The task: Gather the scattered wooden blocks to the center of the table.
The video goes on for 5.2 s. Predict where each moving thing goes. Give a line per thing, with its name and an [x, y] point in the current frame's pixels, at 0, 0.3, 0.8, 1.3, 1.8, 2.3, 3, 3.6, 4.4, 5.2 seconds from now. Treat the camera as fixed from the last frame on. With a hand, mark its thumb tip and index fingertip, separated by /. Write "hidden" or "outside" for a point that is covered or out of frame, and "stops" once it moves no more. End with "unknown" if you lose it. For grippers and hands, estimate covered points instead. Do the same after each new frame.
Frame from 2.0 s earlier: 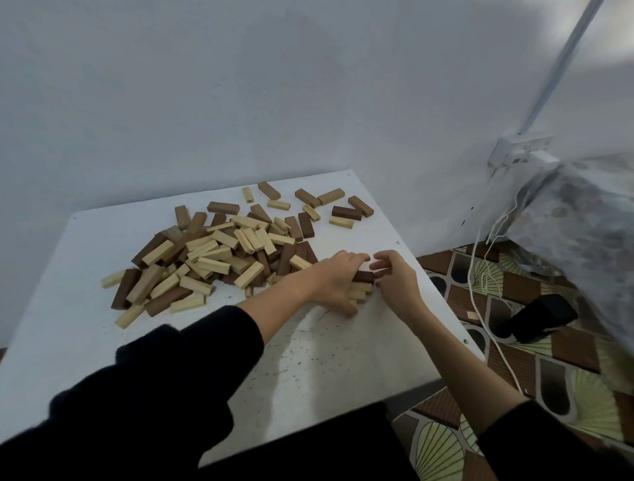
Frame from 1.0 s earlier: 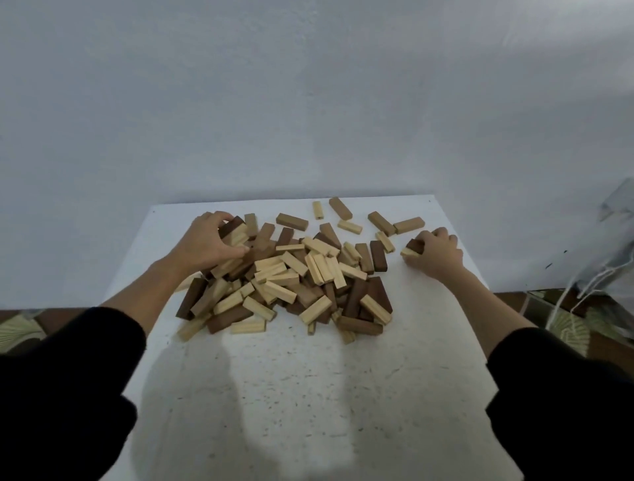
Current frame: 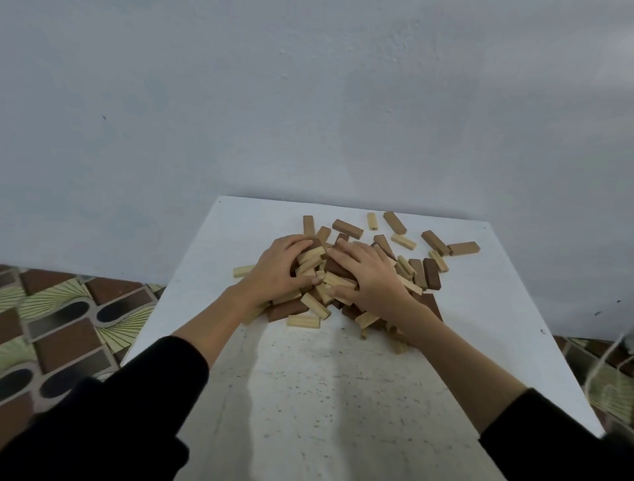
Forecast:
handful of brown blocks: [309, 225] [309, 225] [308, 228] [317, 217] [352, 230] [320, 205] [297, 216] [284, 218] [292, 219] hidden
handful of brown and light blocks: [462, 249] [462, 249] [433, 242] [417, 220] [386, 220] [367, 213] [375, 224] [375, 211] [388, 219] hidden
left hand: [326, 278]/[312, 240] [315, 233]/[310, 216] [311, 222]/[299, 212] [319, 219]/[317, 207] [349, 229]/[354, 218] [310, 205]/[326, 195] [292, 227]/[305, 215] [280, 241]/[292, 216] [288, 232]/[295, 207] [337, 328]/[330, 292]
right hand: [326, 285]/[329, 249] [391, 236]/[395, 228] [427, 234]/[446, 239] [411, 223]/[423, 212] [391, 221]/[396, 211] [368, 219]/[376, 209] [373, 239]/[382, 229] [369, 221]/[377, 209] [371, 232]/[383, 221] [328, 327]/[356, 295]

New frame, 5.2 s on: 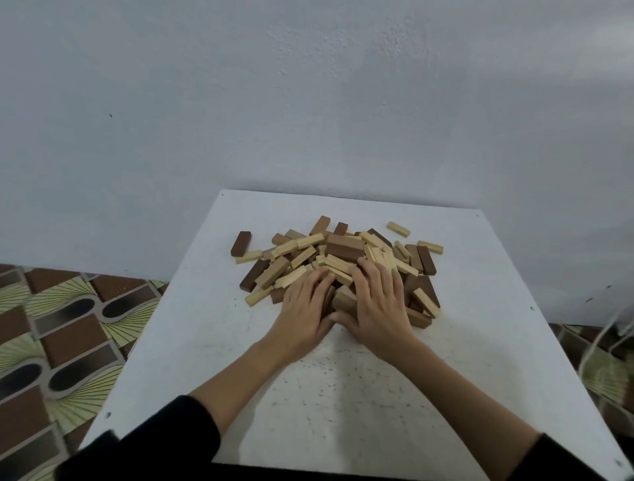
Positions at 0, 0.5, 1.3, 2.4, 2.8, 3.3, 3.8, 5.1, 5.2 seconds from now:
pile of wooden blocks: [342, 266] [341, 268] [340, 276] [347, 278] [347, 272] [344, 260] [344, 255] stops
left hand: [338, 306]/[330, 274] [333, 295]/[322, 258] [259, 227]/[258, 247] [300, 327]/[277, 253] [323, 317]/[309, 256] [326, 293]/[311, 243] [328, 304]/[313, 247] [311, 280]/[302, 246] [283, 253]/[280, 234]
right hand: [329, 304]/[355, 276] [336, 271]/[354, 249] [417, 213]/[408, 228] [401, 332]/[432, 266] [371, 328]/[395, 269] [366, 300]/[388, 252] [354, 318]/[379, 256] [424, 286]/[421, 270] [421, 287]/[420, 269]

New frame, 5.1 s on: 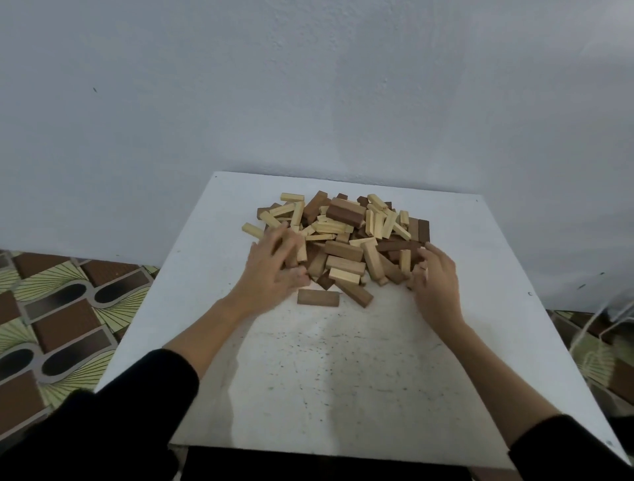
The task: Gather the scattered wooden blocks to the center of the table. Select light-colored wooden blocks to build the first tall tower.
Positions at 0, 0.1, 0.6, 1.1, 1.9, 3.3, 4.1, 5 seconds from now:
light wooden block: [254, 231] [254, 231] [273, 224] [325, 336] [342, 370] [342, 377] stops
pair of light wooden blocks: hidden hidden [431, 283] [370, 327] [361, 365] [361, 376] [356, 382] [356, 382]
light wooden block: hidden [294, 281] [294, 281] [294, 281] [294, 281] [294, 281] [284, 280] [226, 288]
left hand: [308, 264]/[299, 230] [279, 237]/[276, 217] [277, 227]/[276, 215] [343, 353]/[335, 311] [368, 390]/[358, 347] [353, 397]/[352, 331] [273, 291]/[272, 291] [242, 297]/[227, 267]
right hand: [423, 271]/[420, 254] [419, 271]/[419, 254] [432, 282]/[437, 263] [351, 354]/[357, 331] [361, 381]/[361, 333] [356, 395]/[362, 332] [317, 259]/[308, 246] [235, 249]/[244, 225]

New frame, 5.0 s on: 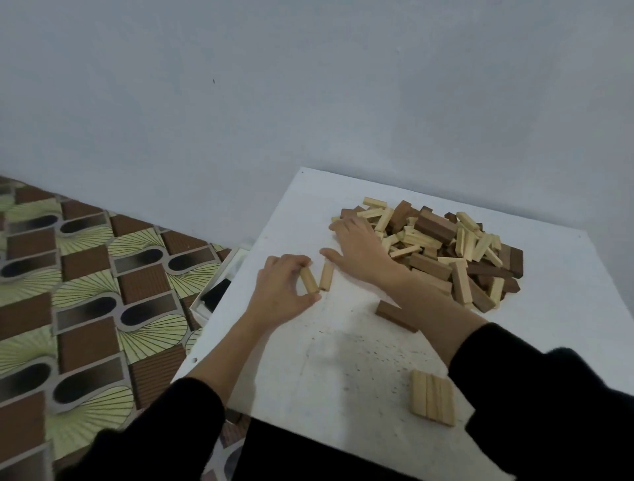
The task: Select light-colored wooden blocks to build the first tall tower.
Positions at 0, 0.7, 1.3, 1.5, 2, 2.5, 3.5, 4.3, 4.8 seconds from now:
light wooden block: [309, 281] [308, 279] [311, 292] [311, 297] [311, 298] [312, 298] [342, 299] [437, 406] [435, 403]
light wooden block: [327, 275] [327, 275] [316, 284] [312, 288] [311, 288] [312, 287] [341, 288] [438, 392] [437, 388]
light wooden block: [336, 222] [338, 269] [321, 276] [312, 279] [310, 279] [312, 278] [340, 278] [438, 379] [438, 375]
left hand: [323, 293]/[311, 261] [320, 291]/[308, 250] [311, 298]/[307, 251] [312, 303]/[307, 258] [308, 302]/[301, 259] [308, 303]/[300, 259] [340, 306]/[335, 254] [432, 418]/[437, 347] [436, 416]/[440, 344]
right hand: [322, 245]/[331, 223] [358, 271]/[341, 263] [345, 291]/[321, 262] [341, 294]/[317, 259] [337, 294]/[333, 272] [336, 295]/[331, 272] [349, 300]/[354, 259] [441, 414]/[445, 350] [430, 411]/[436, 345]

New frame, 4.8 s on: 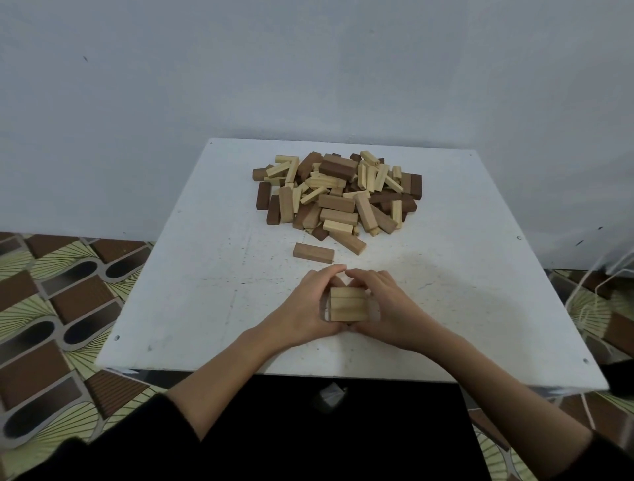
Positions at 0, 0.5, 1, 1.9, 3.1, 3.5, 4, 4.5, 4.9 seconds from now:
left hand: [351, 325]/[348, 265] [350, 320]/[342, 256] [345, 317]/[319, 262] [339, 314]/[321, 264] [349, 315]/[343, 257] [347, 316]/[345, 256] [347, 317]/[342, 257] [342, 313]/[316, 262] [342, 316]/[318, 264]
right hand: [345, 323]/[344, 268] [339, 318]/[345, 257] [343, 320]/[367, 267] [348, 318]/[366, 269] [342, 317]/[342, 254] [341, 316]/[340, 254] [341, 317]/[340, 256] [344, 320]/[365, 269] [345, 321]/[362, 270]

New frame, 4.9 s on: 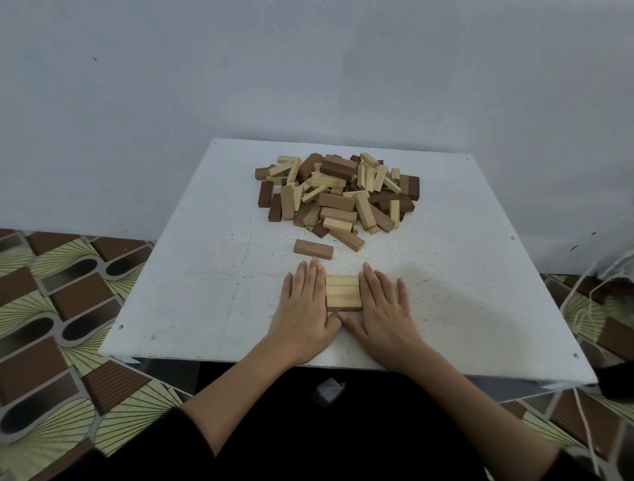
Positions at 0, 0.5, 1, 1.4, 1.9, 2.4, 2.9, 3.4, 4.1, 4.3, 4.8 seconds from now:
light wooden block: hidden hidden hidden hidden [311, 176] [293, 187] [244, 252] [250, 267] stops
pair of light wooden blocks: hidden hidden hidden hidden [393, 171] [380, 159] [265, 264] [267, 265] [267, 261] stops
left hand: [340, 309]/[318, 260] [339, 308]/[319, 263] [289, 211]/[292, 210] [313, 191]/[315, 178] [309, 178]/[316, 164] [293, 194]/[295, 176] [243, 251]/[247, 238] [263, 281]/[258, 238] [264, 274]/[255, 231] stops
right hand: [344, 312]/[361, 266] [350, 307]/[360, 269] [386, 205]/[384, 194] [391, 207]/[390, 200] [392, 170]/[395, 161] [367, 156]/[374, 150] [264, 247]/[262, 240] [285, 254]/[276, 239] [284, 244]/[276, 233] [266, 269]/[262, 232] [258, 271]/[257, 230]

